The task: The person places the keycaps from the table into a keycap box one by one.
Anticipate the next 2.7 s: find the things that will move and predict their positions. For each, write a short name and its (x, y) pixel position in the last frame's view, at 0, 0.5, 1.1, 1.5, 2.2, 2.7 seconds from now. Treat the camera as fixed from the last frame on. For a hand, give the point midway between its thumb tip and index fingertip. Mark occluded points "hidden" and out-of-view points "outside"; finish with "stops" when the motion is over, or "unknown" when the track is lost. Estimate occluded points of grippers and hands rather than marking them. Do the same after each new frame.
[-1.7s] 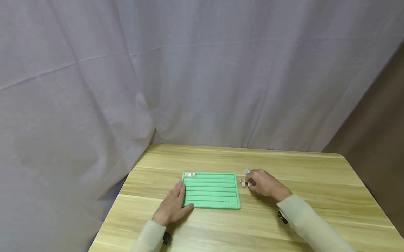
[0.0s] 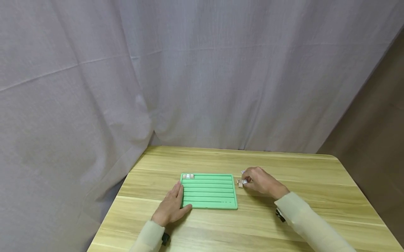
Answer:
white keycap: (244, 182) (242, 182) (236, 182) (228, 181) (206, 178) hidden
right hand: (251, 183) (247, 183) (242, 182) (233, 182) (213, 179) unknown

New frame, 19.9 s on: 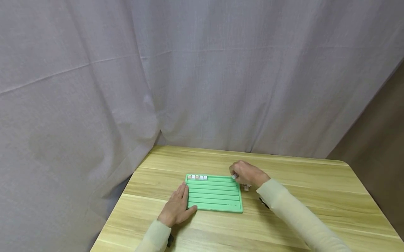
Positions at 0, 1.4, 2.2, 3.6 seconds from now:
white keycap with purple print: (234, 177) (220, 179) (211, 178) (209, 177)
right hand: (241, 177) (227, 179) (218, 179) (218, 179)

